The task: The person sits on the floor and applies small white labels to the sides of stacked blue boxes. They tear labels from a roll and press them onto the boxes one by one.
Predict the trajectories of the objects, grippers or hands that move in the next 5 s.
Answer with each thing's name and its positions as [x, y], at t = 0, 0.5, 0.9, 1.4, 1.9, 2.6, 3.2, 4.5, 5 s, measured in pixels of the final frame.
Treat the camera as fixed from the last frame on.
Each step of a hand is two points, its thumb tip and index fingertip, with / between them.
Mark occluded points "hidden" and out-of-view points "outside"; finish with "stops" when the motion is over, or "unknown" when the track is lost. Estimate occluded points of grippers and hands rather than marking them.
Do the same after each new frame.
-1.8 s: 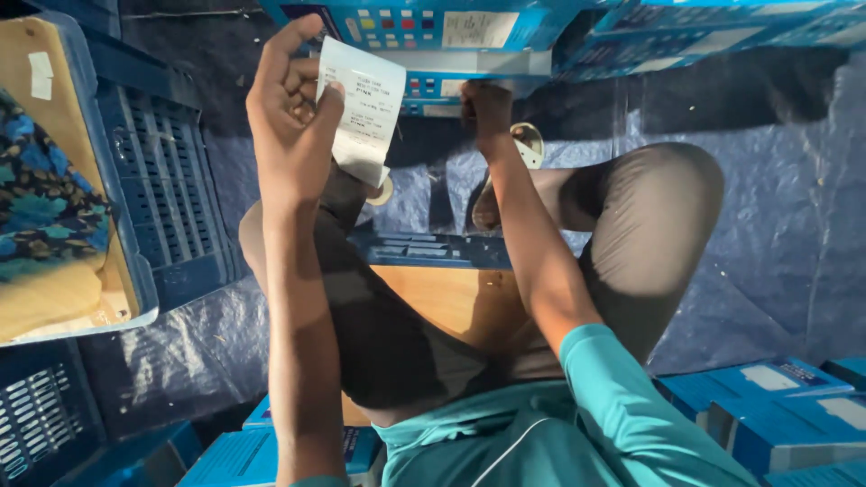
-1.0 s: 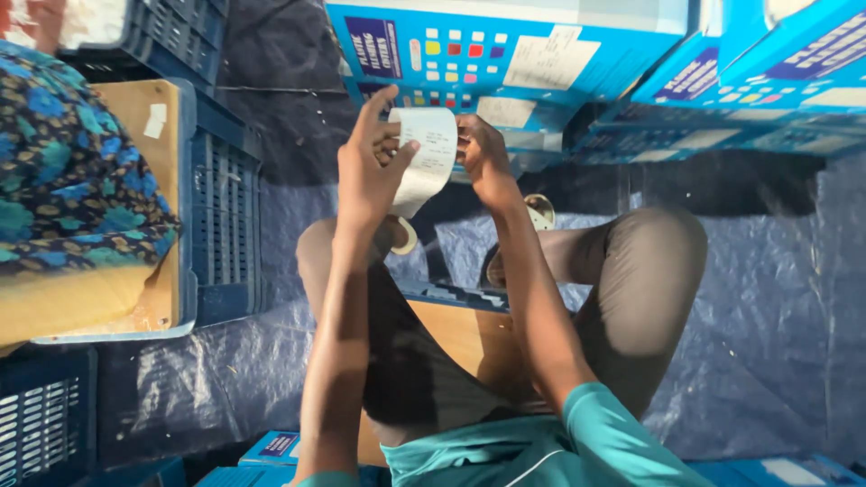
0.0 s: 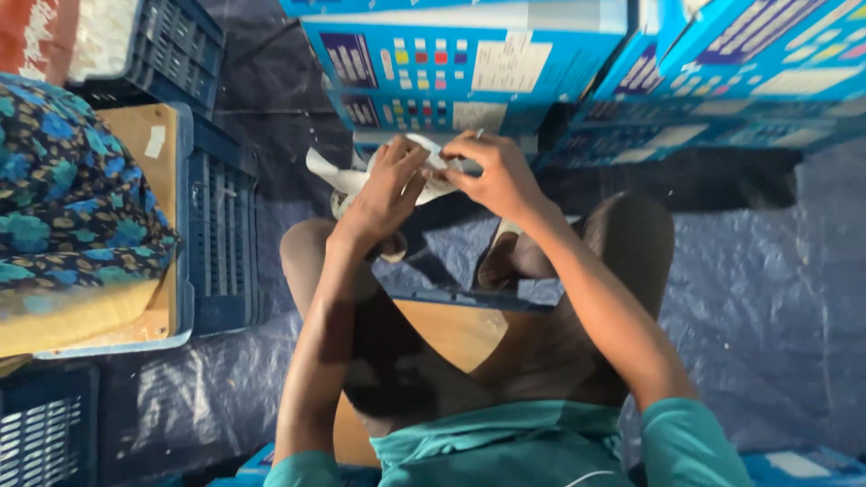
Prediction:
long white label strip: [363, 180] [407, 132] [398, 125] [373, 113] [385, 114] [405, 115] [423, 117] [435, 173] [494, 213]
small white label: hidden [462, 136] [458, 155] [449, 203] [457, 188] [461, 180] [460, 169] hidden hidden
left hand: [424, 181]/[429, 159] [419, 165]/[419, 138] [380, 127]/[380, 100] [358, 123]/[358, 111] [372, 130]/[372, 133] [389, 136]/[392, 137] [409, 137]/[406, 138] [430, 185]/[426, 160] [499, 198]/[498, 184]
right hand: [441, 177]/[443, 153] [473, 139]/[472, 139] [464, 173]/[464, 150] [454, 208]/[451, 200] [458, 183]/[461, 183] [462, 171]/[464, 182] [468, 170]/[459, 171] [424, 199]/[419, 194] [534, 211]/[526, 207]

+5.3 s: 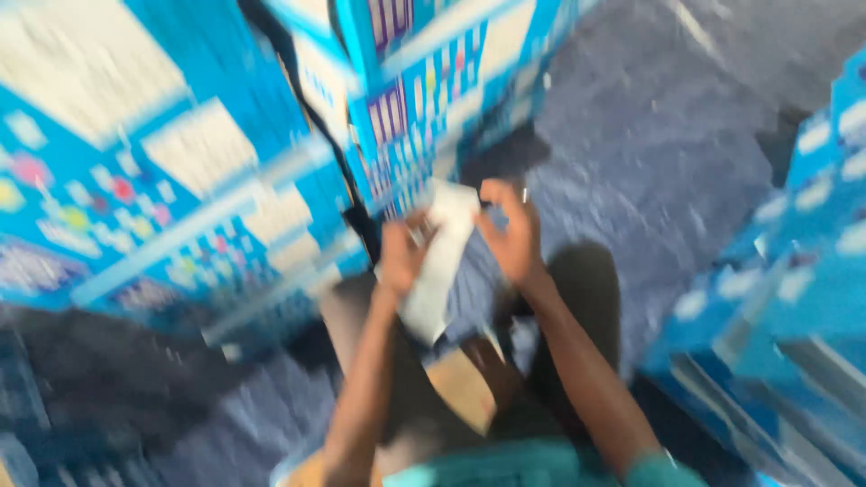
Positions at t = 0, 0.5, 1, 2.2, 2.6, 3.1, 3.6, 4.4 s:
long white label strip: [444, 250] [455, 272] [452, 255] [476, 188] [485, 213] [466, 258] [469, 252] [464, 237]
small white label: hidden hidden hidden [520, 200] [537, 183] [492, 205] [490, 205] [484, 223]
left hand: [446, 232]/[439, 215] [463, 233]/[469, 229] [469, 222]/[465, 211] [481, 225]/[482, 214] [479, 221]/[477, 209] [485, 230]/[486, 217] [474, 217]/[478, 212] [474, 216]/[469, 208]
right hand: [474, 226]/[481, 203] [484, 240]/[483, 234] [482, 224]/[486, 215] [533, 203]/[528, 198] [544, 200]/[559, 176] [510, 196]/[504, 189] [493, 212]/[501, 184] [489, 217]/[488, 219]

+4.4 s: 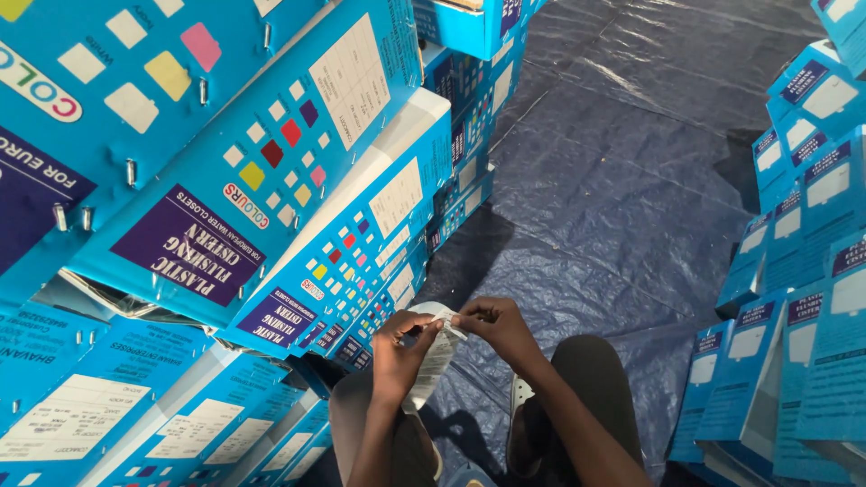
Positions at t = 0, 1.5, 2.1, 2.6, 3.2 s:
long white label strip: [436, 352] [433, 336] stops
small white label: [453, 327] [473, 284] [466, 288] stops
left hand: [439, 326]/[432, 317] [434, 328]/[416, 291] [436, 328]/[426, 301] stops
right hand: [457, 321]/[457, 321] [480, 292]/[483, 297] [475, 296]/[477, 301] stops

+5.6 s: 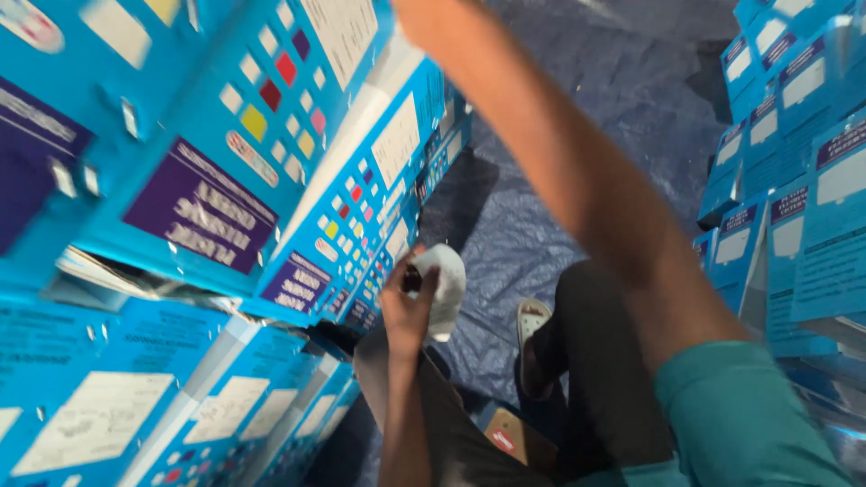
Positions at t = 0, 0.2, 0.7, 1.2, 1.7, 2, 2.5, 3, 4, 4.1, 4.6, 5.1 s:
long white label strip: [445, 284] [435, 285] [441, 263] [444, 236] [447, 276] [451, 267] [443, 262] [444, 258] [437, 271] stops
small white label: hidden hidden hidden hidden hidden hidden [487, 200] [465, 179] [391, 1] [398, 4] [419, 8] [397, 16]
left hand: [435, 269]/[418, 246] [425, 270]/[403, 242] [422, 241]/[397, 220] [439, 244]/[410, 214] [455, 253]/[443, 211] [454, 256]/[438, 212] [433, 247]/[418, 216] [433, 245]/[422, 217] [423, 252]/[410, 224] stops

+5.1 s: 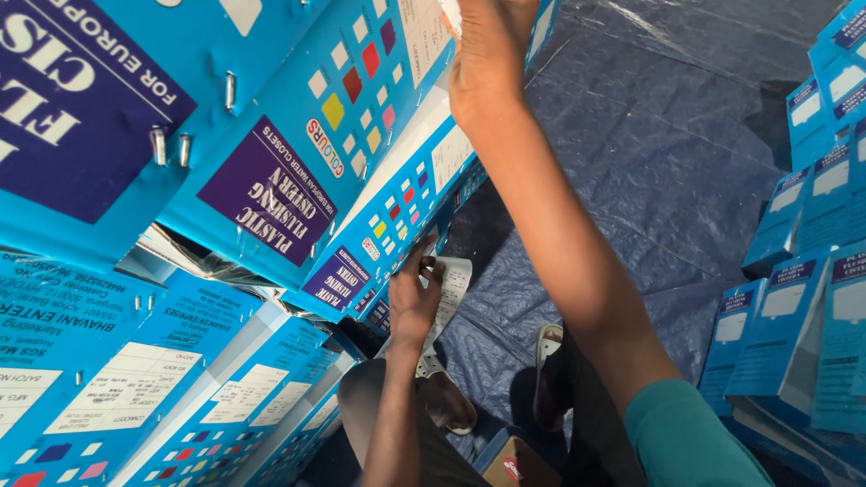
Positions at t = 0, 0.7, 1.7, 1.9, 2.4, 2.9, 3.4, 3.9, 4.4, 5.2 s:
long white label strip: [451, 288] [449, 291] [478, 291] [474, 286] [468, 300] [469, 279] [452, 296] [463, 296] stops
small white label: hidden hidden hidden hidden hidden [477, 249] [494, 220] [443, 167] [440, 155] [440, 146]
left hand: [437, 264]/[428, 234] [439, 269]/[430, 236] [464, 277]/[458, 260] [456, 274]/[453, 267] [465, 273]/[460, 270] [460, 273]/[455, 266] [438, 262]/[433, 257] [451, 267]/[450, 263] stops
right hand: outside [425, 16]/[445, 26] [497, 242]/[502, 218] [496, 244]/[502, 221] [475, 283]/[473, 269] [494, 253]/[490, 250] [510, 227]/[511, 197] [451, 192]/[472, 134] [440, 158]/[461, 124] [437, 157]/[456, 154]

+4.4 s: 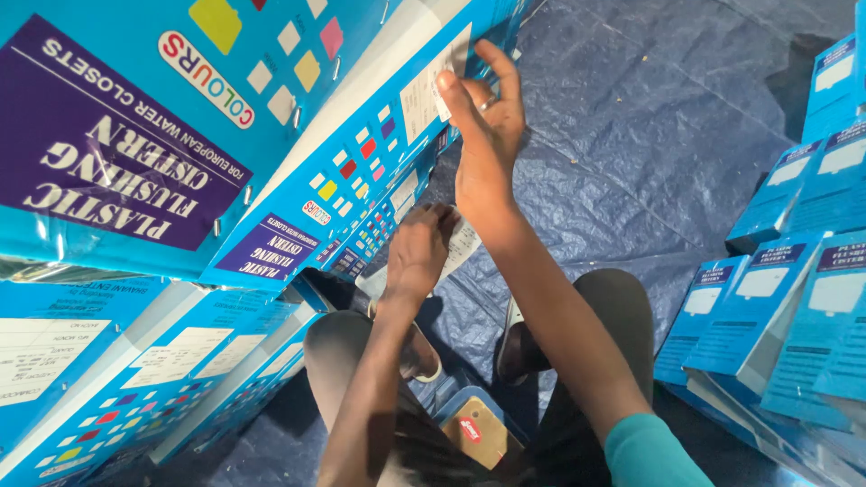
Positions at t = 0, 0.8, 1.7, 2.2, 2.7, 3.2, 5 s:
long white label strip: [459, 246] [461, 247] [446, 221] [437, 225] [440, 244] [445, 234] [464, 249]
left hand: [451, 215]/[447, 210] [453, 220]/[450, 211] [432, 207]/[428, 203] [441, 217]/[436, 204] [444, 224]/[446, 214] [440, 231]/[439, 222] [460, 235]/[456, 229]
right hand: [447, 84]/[476, 43] [444, 83]/[467, 83] [468, 193]/[469, 175] [455, 216]/[462, 197] [465, 220]/[465, 215] [483, 170]/[466, 160] unknown

